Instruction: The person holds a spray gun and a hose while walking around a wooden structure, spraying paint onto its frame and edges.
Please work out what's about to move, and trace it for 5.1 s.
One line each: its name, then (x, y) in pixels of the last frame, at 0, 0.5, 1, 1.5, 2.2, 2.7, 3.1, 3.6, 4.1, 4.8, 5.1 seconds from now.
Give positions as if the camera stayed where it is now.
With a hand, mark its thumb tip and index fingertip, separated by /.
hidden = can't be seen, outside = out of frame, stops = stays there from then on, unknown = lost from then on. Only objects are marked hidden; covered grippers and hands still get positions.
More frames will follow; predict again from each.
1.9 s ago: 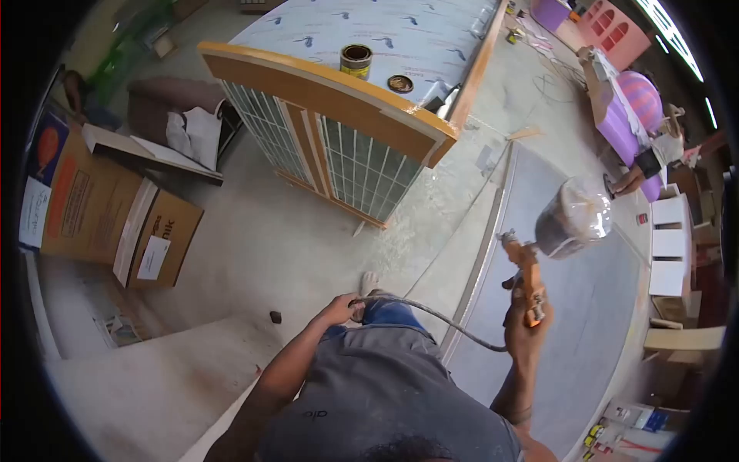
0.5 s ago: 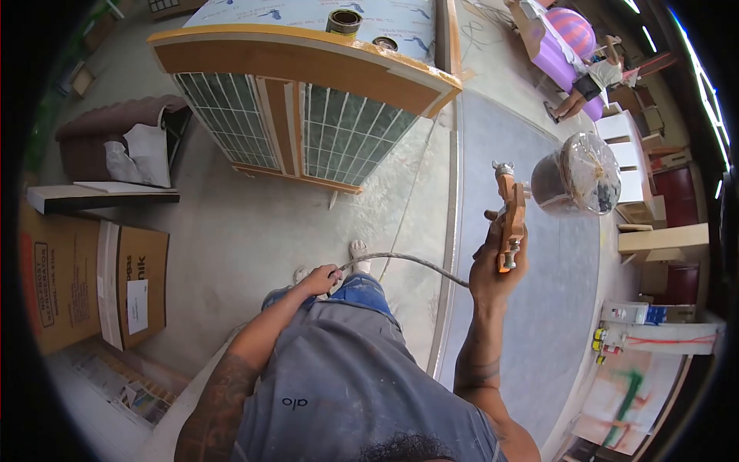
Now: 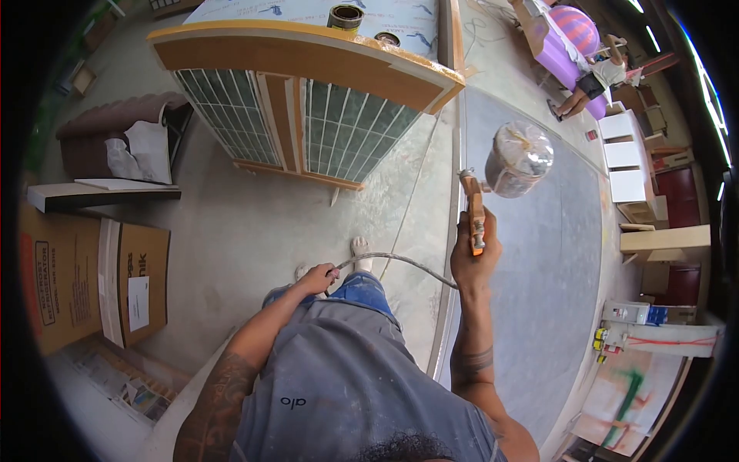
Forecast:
orange spray gun with paint cup: (475, 199) (467, 204) (462, 211) (505, 230) (489, 287) (482, 255) (508, 245) (509, 177) (485, 129) (465, 125) (453, 140)
gray air hose: (396, 256) (392, 259) (392, 260) (394, 246) (376, 307) (360, 323) (370, 319) (434, 251) (431, 201) (428, 198) (430, 211)
left hand: (335, 272)/(336, 277) (334, 272)/(334, 277) (335, 271)/(333, 276) (335, 269)/(333, 275) (325, 281)/(323, 276) (313, 294)/(312, 286) (324, 298)/(319, 290) (391, 262)/(384, 263) (409, 238)/(404, 238) (408, 236)/(403, 233) (409, 246)/(404, 242)
right hand: (464, 216)/(474, 206) (456, 223)/(465, 211) (453, 232)/(462, 218) (481, 253)/(495, 236) (479, 302)/(474, 282) (474, 271)/(460, 257) (499, 253)/(486, 247) (506, 192)/(505, 181) (478, 145)/(483, 134) (460, 136)/(463, 130) (451, 153)/(452, 146)

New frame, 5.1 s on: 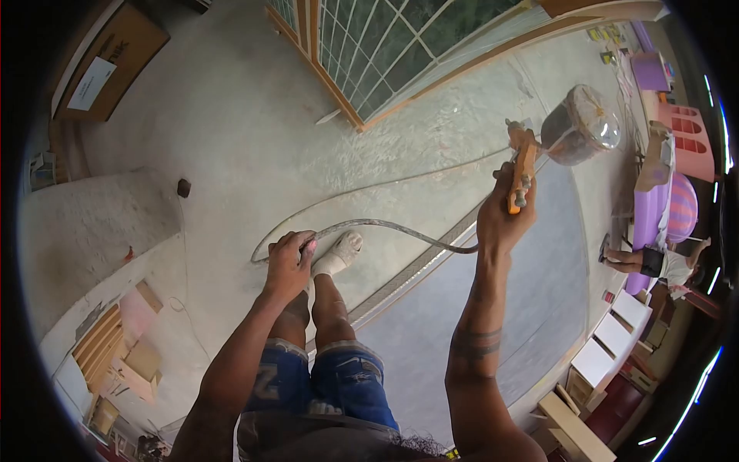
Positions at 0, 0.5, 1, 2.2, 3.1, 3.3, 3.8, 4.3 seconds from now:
orange spray gun with paint cup: (527, 152) (540, 142) (461, 135) (425, 142) (533, 182) (582, 218) (452, 176) (446, 138)
gray air hose: (390, 225) (390, 209) (363, 215) (351, 211) (385, 209) (400, 205) (351, 249) (380, 226)
left hand: (312, 244)/(311, 234) (313, 240)/(311, 228) (310, 242)/(307, 232) (313, 239)/(307, 229) (313, 252)/(306, 237) (316, 255)/(310, 240) (291, 267)/(289, 257) (336, 268)/(327, 258)
right hand: (505, 168)/(516, 160) (516, 153)/(524, 147) (449, 145)/(452, 148) (415, 148)/(420, 148) (504, 191)/(515, 183) (545, 219)/(547, 207) (438, 189)/(437, 189) (437, 143)/(434, 149)

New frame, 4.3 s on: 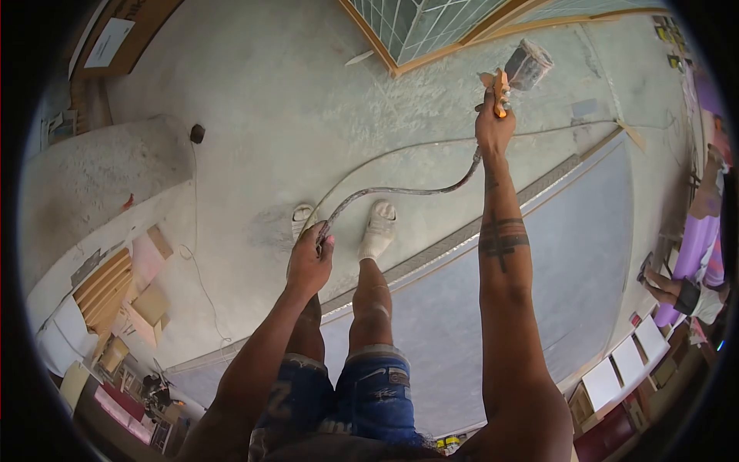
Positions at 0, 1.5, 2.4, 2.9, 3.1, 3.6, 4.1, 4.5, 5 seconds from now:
orange spray gun with paint cup: (500, 87) (449, 112) (432, 123) (398, 118) (384, 107) (338, 58) (301, 20) (306, 16) (347, 88)
gray air hose: (398, 191) (380, 225) (356, 231) (266, 167) (250, 141) (232, 122) (220, 104) (221, 101) (231, 127)
left hand: (331, 238)/(323, 224) (313, 261)/(307, 250) (283, 260)/(281, 252) (197, 190)/(200, 186) (186, 175)/(190, 172) (180, 173)/(183, 173) (172, 172)/(174, 172) (175, 173)/(178, 173) (180, 172)/(181, 175)
right hand: (488, 91)/(484, 99) (441, 124)/(438, 131) (421, 135)/(417, 143) (379, 118)/(366, 126) (371, 98)/(360, 105) (326, 52)/(320, 64) (290, 13)/(286, 27) (295, 11)/(292, 24) (333, 78)/(340, 87)

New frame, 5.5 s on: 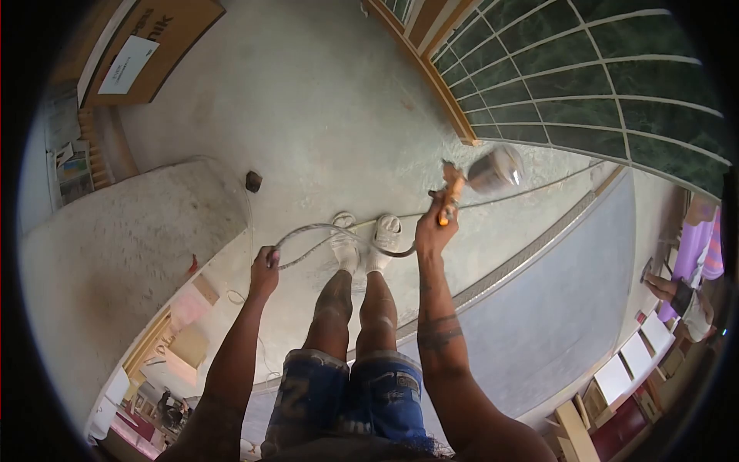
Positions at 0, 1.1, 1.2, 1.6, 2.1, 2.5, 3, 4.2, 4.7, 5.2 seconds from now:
orange spray gun with paint cup: (455, 187) (486, 105) (502, 104) (596, 119) (697, 179) (640, 122) (492, 167) outside outside outside
gray air hose: (344, 231) (411, 199) (417, 197) (433, 186) (448, 172) (439, 184) (416, 246) (274, 183) (235, 85) (239, 50)
left hand: (279, 250)/(275, 250) (358, 237)/(354, 226) (360, 237)/(355, 225) (364, 240)/(359, 226) (367, 240)/(360, 225) (359, 240)/(353, 227) (343, 255)/(343, 247) (240, 164)/(248, 162) (227, 90)/(227, 89) (217, 57)/(218, 61)
right hand: (441, 194)/(442, 189) (476, 125)/(488, 112) (490, 127)/(504, 113) (562, 141)/(590, 125) (647, 184)/(666, 159) (599, 142)/(628, 124) (481, 194)/(492, 173) outside/(254, 12) outside outside

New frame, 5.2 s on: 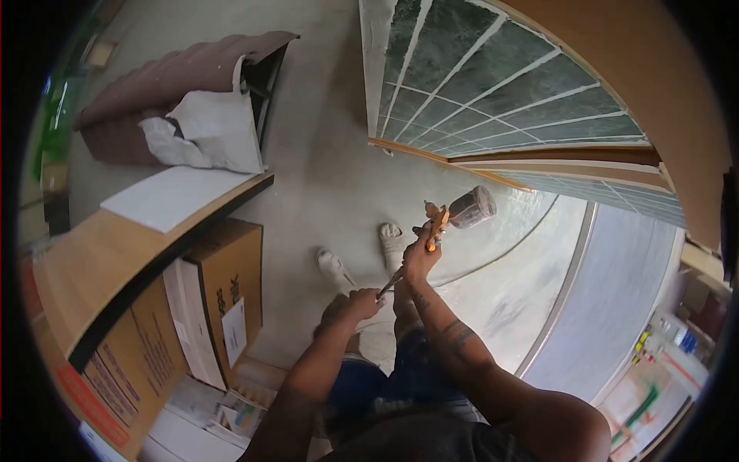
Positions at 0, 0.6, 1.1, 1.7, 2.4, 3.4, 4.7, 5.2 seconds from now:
orange spray gun with paint cup: (440, 221) (435, 195) (435, 195) (431, 201) (394, 188) (398, 200) (439, 213) (421, 213)
gray air hose: (390, 283) (372, 240) (379, 244) (373, 247) (353, 250) (352, 256) (375, 253) (369, 263)
left hand: (386, 301)/(381, 299) (359, 256)/(353, 254) (365, 260)/(359, 256) (360, 262)/(356, 260) (346, 267)/(344, 265) (343, 270)/(346, 267) (361, 266)/(359, 264) (354, 277)/(354, 274)
right hand: (428, 224)/(422, 226) (425, 193)/(422, 196) (424, 195)/(422, 196) (419, 200)/(418, 201) (381, 192)/(380, 196) (386, 202)/(381, 204) (427, 213)/(425, 212) (409, 216)/(406, 217)

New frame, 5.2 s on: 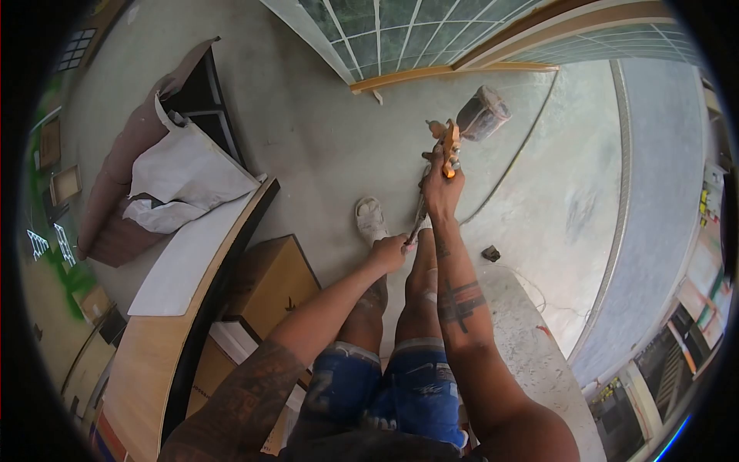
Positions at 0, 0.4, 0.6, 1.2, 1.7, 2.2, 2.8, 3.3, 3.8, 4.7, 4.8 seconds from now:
orange spray gun with paint cup: (451, 139) (464, 135) (466, 132) (560, 176) hidden hidden hidden (561, 165) (456, 113) (434, 111) (432, 113)
gray air hose: (418, 222) (425, 227) (433, 227) (479, 259) (520, 292) (542, 305) (527, 306) (480, 275) (452, 234) (434, 219) (431, 219)
left hand: (408, 246)/(406, 242) (419, 248)/(416, 243) (426, 246)/(424, 240) (476, 269)/(476, 254) (508, 298)/(516, 281) (519, 308)/(524, 294) (503, 307)/(506, 295) (462, 289)/(464, 275) (435, 256)/(435, 246) (426, 244)/(424, 245) (423, 245)/(421, 246)
right hand: (438, 149)/(434, 151) (451, 146)/(451, 147) (451, 143)/(460, 138) (525, 196)/(547, 180) (641, 368)/(663, 356) unknown

